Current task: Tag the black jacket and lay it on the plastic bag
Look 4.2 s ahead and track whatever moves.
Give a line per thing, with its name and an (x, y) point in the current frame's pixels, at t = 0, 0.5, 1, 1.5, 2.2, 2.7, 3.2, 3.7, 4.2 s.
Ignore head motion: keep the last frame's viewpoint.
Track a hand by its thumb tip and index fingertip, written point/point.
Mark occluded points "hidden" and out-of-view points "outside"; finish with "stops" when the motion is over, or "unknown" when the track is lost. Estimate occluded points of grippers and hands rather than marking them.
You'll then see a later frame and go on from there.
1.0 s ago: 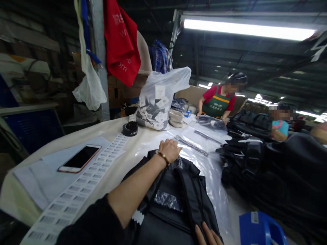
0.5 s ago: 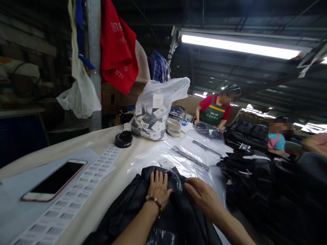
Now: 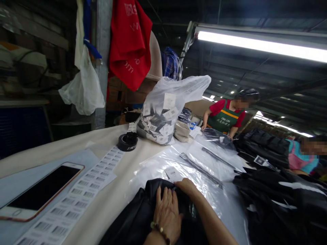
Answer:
black jacket-like backpack: (158, 221) (153, 212) (151, 212) (161, 214) (161, 214) (161, 214) outside outside outside
white paper hang tags: (177, 169) (178, 160) (189, 166) (172, 169) (177, 174) (187, 178) (191, 214) (183, 212) (186, 217)
left hand: (182, 213)/(175, 192) (185, 215)/(176, 192) (174, 192)/(175, 183) (168, 173)/(170, 175) (174, 179)/(172, 179) (178, 181)/(177, 183) (184, 198)/(187, 201) (178, 193)/(182, 192) (186, 202)/(183, 194)

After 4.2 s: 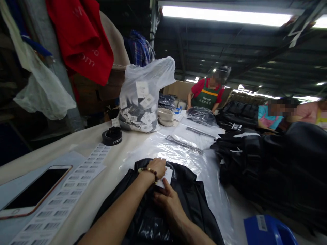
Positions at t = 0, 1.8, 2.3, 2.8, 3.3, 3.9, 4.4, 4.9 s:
black jacket-like backpack: (153, 211) (163, 188) (155, 186) (152, 188) (159, 192) (161, 202) stops
white paper hang tags: (165, 178) (165, 184) (166, 183) (167, 183) (169, 182) (163, 181) stops
clear plastic packing bag: (171, 157) (171, 157) (171, 157) (168, 160) (168, 156) (170, 153) (169, 150) (169, 160)
left hand: (168, 169)/(166, 165) (176, 166)/(169, 166) (183, 170)/(176, 173) (182, 169)/(174, 172) (179, 169)/(172, 169) (160, 151)/(149, 141) (137, 149)/(134, 149) (121, 162)/(119, 164)
right hand: (157, 197)/(162, 180) (272, 220)/(275, 231) (178, 166)/(175, 156) (171, 167)/(169, 158) (179, 143)/(177, 150) (175, 144)/(174, 153) (185, 157)/(180, 154) (213, 187)/(211, 185)

